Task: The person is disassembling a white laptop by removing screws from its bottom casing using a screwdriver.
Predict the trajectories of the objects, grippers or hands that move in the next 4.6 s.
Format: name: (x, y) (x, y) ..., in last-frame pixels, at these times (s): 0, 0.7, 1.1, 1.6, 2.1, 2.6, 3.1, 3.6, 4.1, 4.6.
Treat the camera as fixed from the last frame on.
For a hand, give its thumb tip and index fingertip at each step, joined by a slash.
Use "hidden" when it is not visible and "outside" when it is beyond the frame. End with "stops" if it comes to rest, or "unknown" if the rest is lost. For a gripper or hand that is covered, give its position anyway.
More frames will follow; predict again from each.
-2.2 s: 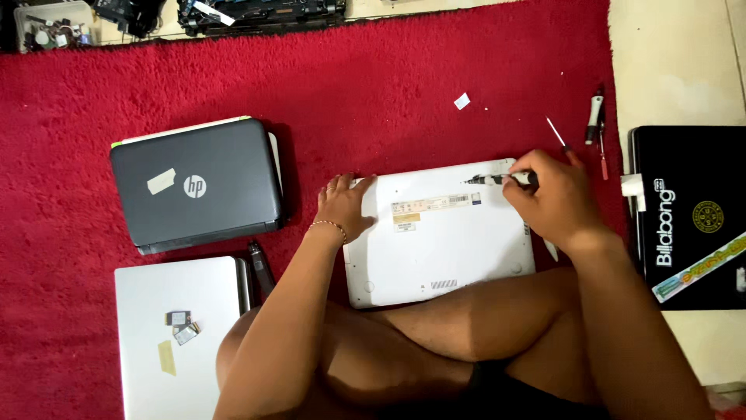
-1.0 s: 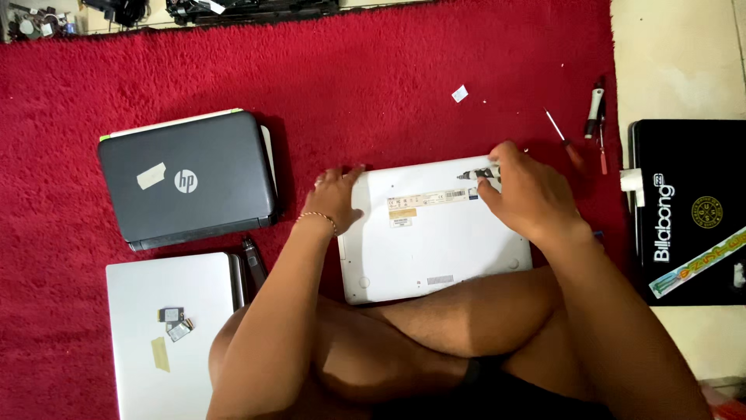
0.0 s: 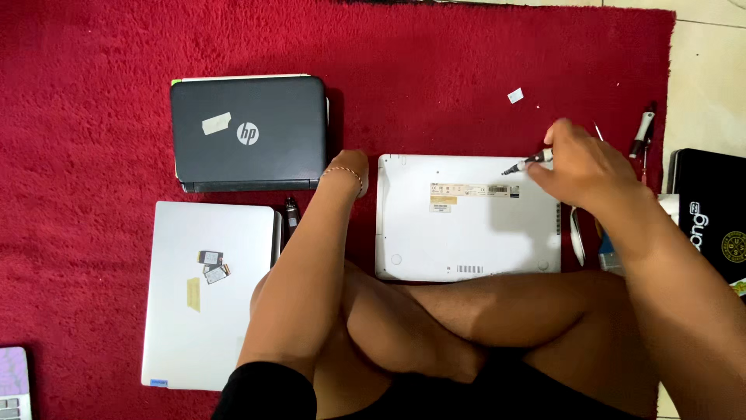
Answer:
black and white precision screwdriver: (532, 161) (531, 163) (531, 165) (545, 176) (531, 168) (524, 168) (523, 164) (529, 165) (531, 167) (534, 170)
left hand: (348, 193)/(354, 186) (349, 190)/(355, 179) (388, 165)/(384, 167) (428, 176)/(424, 175) (425, 177)/(434, 174) (433, 164)/(441, 160) (426, 161)/(436, 154) (343, 181)/(351, 175) (350, 189)/(351, 184) (350, 195)/(352, 191)
right hand: (530, 165)/(552, 145) (526, 163)/(549, 150) (534, 164)/(552, 158) (550, 177)/(564, 174) (529, 163)/(547, 162) (527, 163)/(542, 163) (522, 164)/(530, 144) (531, 174)/(536, 147) (543, 181)/(543, 150) (537, 185)/(548, 156)

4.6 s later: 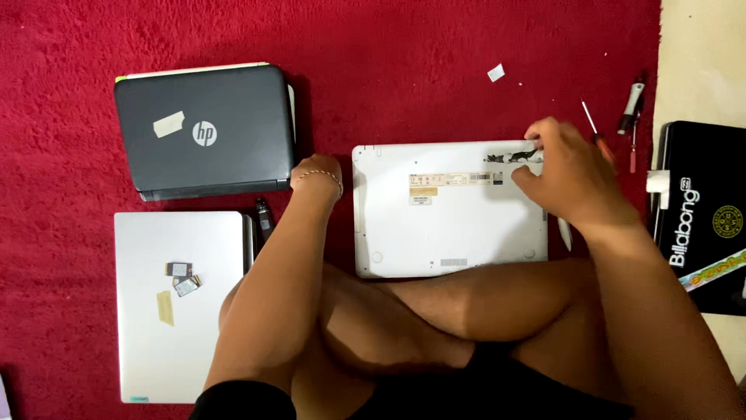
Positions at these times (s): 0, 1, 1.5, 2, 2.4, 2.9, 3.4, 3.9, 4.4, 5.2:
black and white precision screwdriver: (516, 156) (502, 178) (506, 174) (506, 175) (508, 174) (509, 174) (509, 173) (509, 173) (512, 175) (515, 174)
tiny screw: hidden (437, 171) (434, 163) (437, 164) (436, 159) (437, 158) stops
left hand: (326, 191)/(328, 186) (430, 169)/(436, 165) (432, 163)/(435, 160) stops
right hand: (520, 172)/(531, 140) (521, 183)/(526, 175) (527, 180)/(535, 174) (526, 179)/(534, 174) (532, 178)/(539, 173) (531, 178)/(539, 172) (530, 179)/(541, 173) (528, 179)/(540, 176) (531, 180)/(544, 176) (535, 183)/(547, 178)

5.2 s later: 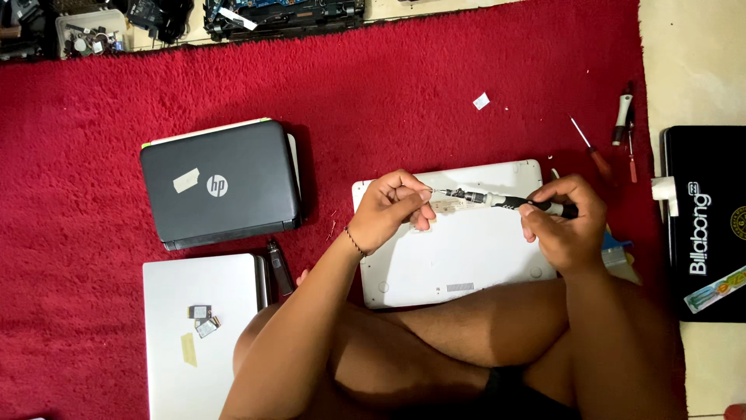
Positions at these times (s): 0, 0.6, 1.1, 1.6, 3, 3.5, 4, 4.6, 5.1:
black and white precision screwdriver: (505, 201) (505, 205) (523, 194) (518, 184) (496, 183) (496, 182) (498, 185) stops
left hand: (427, 196)/(429, 191) (429, 201)/(433, 195) (428, 212)/(429, 206) (409, 215)/(419, 213) (361, 196)/(369, 193) (322, 203)/(334, 194) (325, 239)/(336, 210) (324, 230)/(330, 225) (322, 235)/(326, 224)
right hand: (525, 207)/(535, 202) (528, 209)/(540, 204) (542, 200)/(563, 184) (526, 193)/(535, 184) (502, 174)/(525, 175) (495, 167)/(529, 170) (496, 179)/(535, 181) (508, 174)/(541, 178) (503, 176)/(538, 175)

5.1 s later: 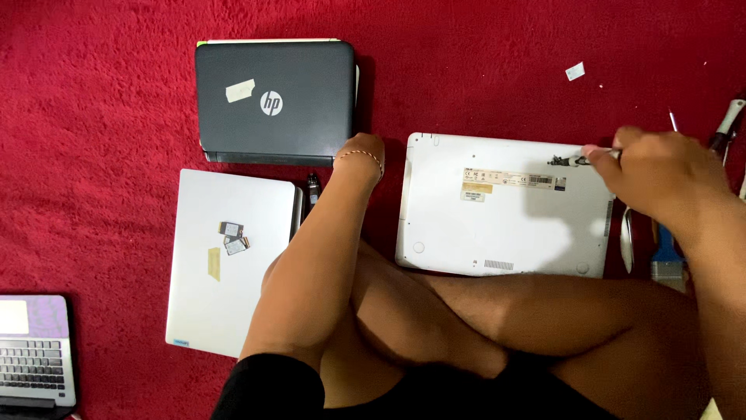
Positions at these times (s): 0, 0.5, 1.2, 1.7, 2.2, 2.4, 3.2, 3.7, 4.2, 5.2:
left hand: (365, 176)/(370, 166) (357, 180)/(366, 175) (351, 205)/(356, 192) (360, 169)/(369, 160) (362, 160)/(387, 137) (371, 160)/(398, 143) (365, 173)/(366, 171) (360, 165)/(372, 169) (362, 167)/(373, 164) (370, 151)/(380, 149)
right hand: (588, 149)/(624, 158) (580, 160)/(614, 139) (574, 163)/(605, 135) (579, 158)/(604, 140) (583, 152)/(614, 138) (578, 151)/(610, 152) (592, 164)/(618, 148) (587, 154)/(611, 147) (579, 142)/(614, 145) (570, 152)/(609, 145)

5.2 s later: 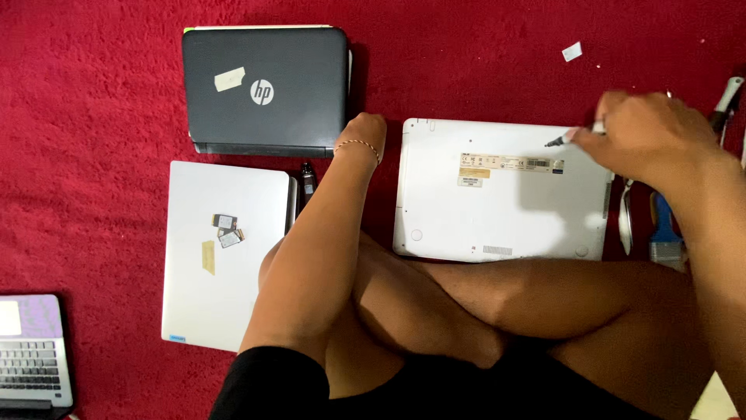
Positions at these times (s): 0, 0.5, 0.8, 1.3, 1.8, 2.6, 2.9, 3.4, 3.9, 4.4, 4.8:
black and white precision screwdriver: (574, 135) (573, 135) (570, 135) (568, 136) (583, 174) (541, 205) (540, 211) (455, 220) (436, 213) (431, 212) (423, 214)
left hand: (365, 140)/(375, 137) (364, 152)/(375, 145) (379, 140)/(382, 133) (379, 136)/(390, 133) (444, 180)/(442, 184) (458, 190)/(438, 189) (457, 201)/(442, 197) (384, 226)/(372, 219) (361, 232)/(360, 230) (363, 224)/(361, 222) (388, 215)/(377, 217)
right hand: (568, 133)/(607, 125) (579, 121)/(607, 129) (570, 126)/(602, 126) (570, 133)/(600, 123) (595, 171)/(606, 172) (563, 215)/(572, 211) (564, 210)/(578, 204) (461, 225)/(473, 217) (441, 219)/(453, 213) (432, 213)/(444, 203) (417, 220)/(428, 200)

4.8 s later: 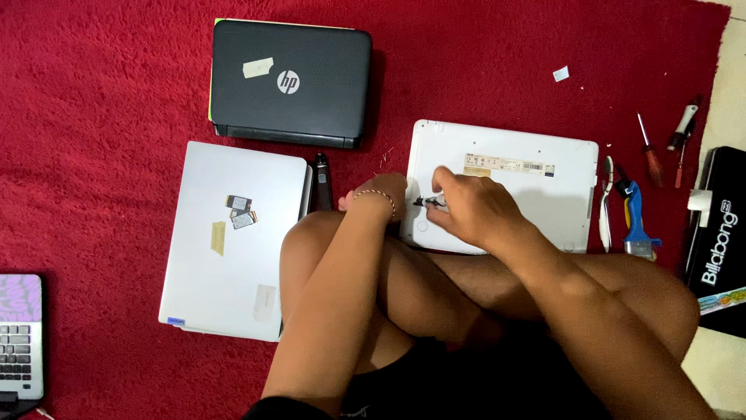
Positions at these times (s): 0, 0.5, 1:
black and white precision screwdriver: (435, 202) (426, 186) (423, 194)
left hand: (400, 203)/(387, 207) (435, 205)/(441, 157) (435, 211)/(440, 151)
right hand: (430, 207)/(440, 190) (430, 191)/(446, 187) (429, 190)/(440, 180)

